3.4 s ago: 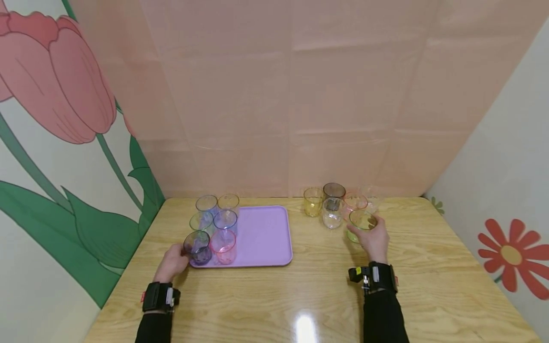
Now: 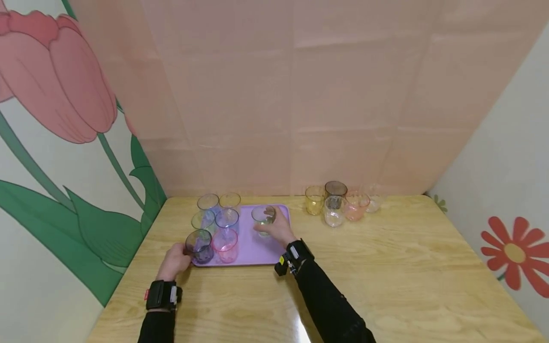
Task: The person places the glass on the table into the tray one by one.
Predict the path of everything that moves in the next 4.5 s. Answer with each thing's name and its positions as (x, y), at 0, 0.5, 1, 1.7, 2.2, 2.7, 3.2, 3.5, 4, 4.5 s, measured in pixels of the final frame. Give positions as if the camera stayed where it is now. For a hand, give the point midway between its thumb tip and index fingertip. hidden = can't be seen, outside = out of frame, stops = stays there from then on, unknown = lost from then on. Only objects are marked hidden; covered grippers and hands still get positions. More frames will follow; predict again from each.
light green glass: (264, 221) (260, 215) (256, 209) (253, 205) stops
right hand: (274, 217) (271, 214) (270, 210) (272, 207) (272, 207) (272, 208) (272, 208) (274, 210) (278, 215) (285, 212)

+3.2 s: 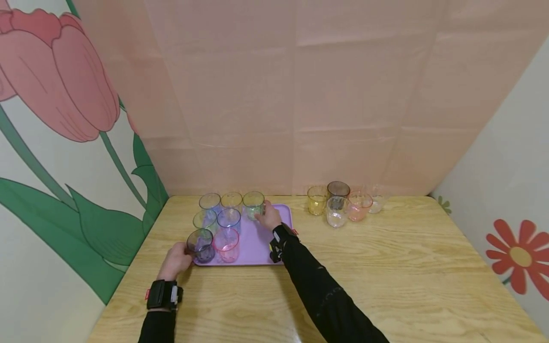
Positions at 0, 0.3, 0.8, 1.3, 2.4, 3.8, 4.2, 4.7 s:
clear glass: (336, 212) (336, 212) (336, 212) (336, 212) (337, 212) (335, 220) (334, 224) (331, 223)
right hand: (274, 208) (276, 210) (280, 215) (287, 212) (354, 206) (352, 214) (348, 214) (341, 211)

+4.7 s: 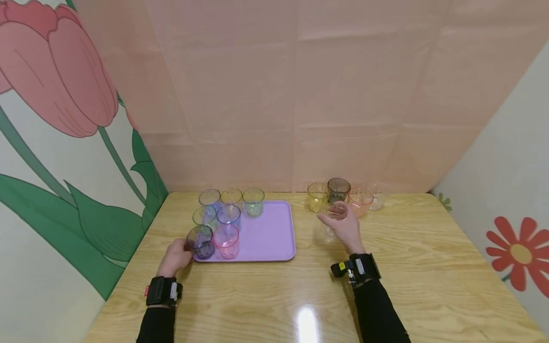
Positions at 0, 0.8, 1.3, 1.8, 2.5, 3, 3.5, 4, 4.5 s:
clear glass: (331, 220) (307, 216) (283, 219) (264, 220) (255, 220) stops
right hand: (341, 208) (316, 211) (292, 212) (273, 214) (266, 220) (266, 220) (266, 224) stops

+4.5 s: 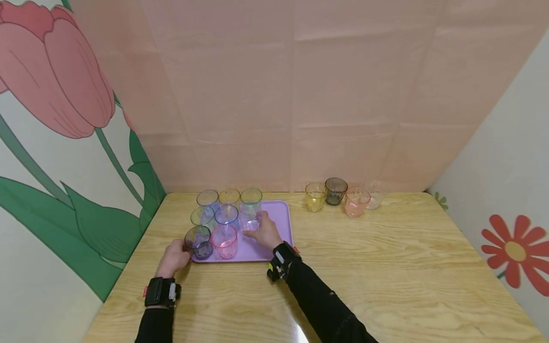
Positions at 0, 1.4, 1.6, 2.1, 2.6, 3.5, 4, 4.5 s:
right hand: (265, 225) (300, 214) (317, 206) (338, 201) (334, 195) (326, 193) (326, 195) (324, 199)

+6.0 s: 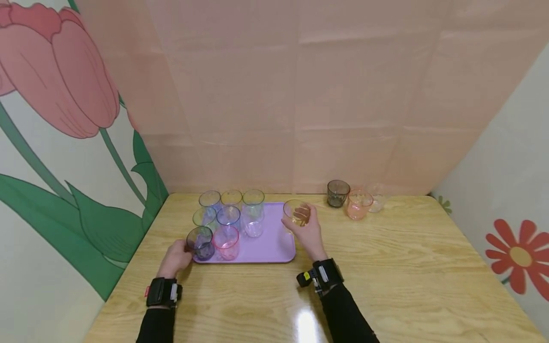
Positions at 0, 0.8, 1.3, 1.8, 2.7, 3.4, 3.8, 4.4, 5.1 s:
yellow glass: (295, 215) (270, 231) (261, 236) (256, 240) stops
right hand: (306, 212) (279, 228) (271, 235) (268, 241) (266, 243) (270, 244) (284, 239) (311, 216) (362, 205)

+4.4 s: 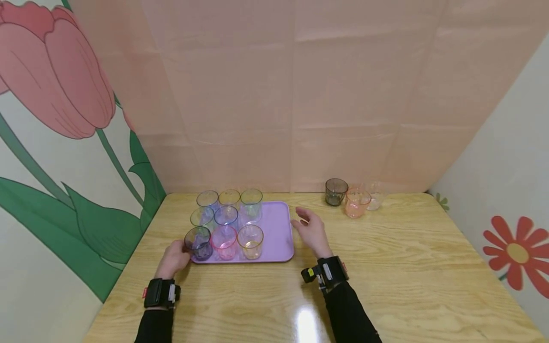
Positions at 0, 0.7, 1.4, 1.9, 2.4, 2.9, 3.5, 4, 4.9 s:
orange-pink glass: (357, 203) (357, 203) (356, 202) (355, 202) (352, 205) (347, 209) (324, 202) (305, 202) (278, 204)
right hand: (308, 214) (359, 204) (374, 197) (370, 198) (367, 199) (361, 194) (334, 193) (315, 194) (289, 200)

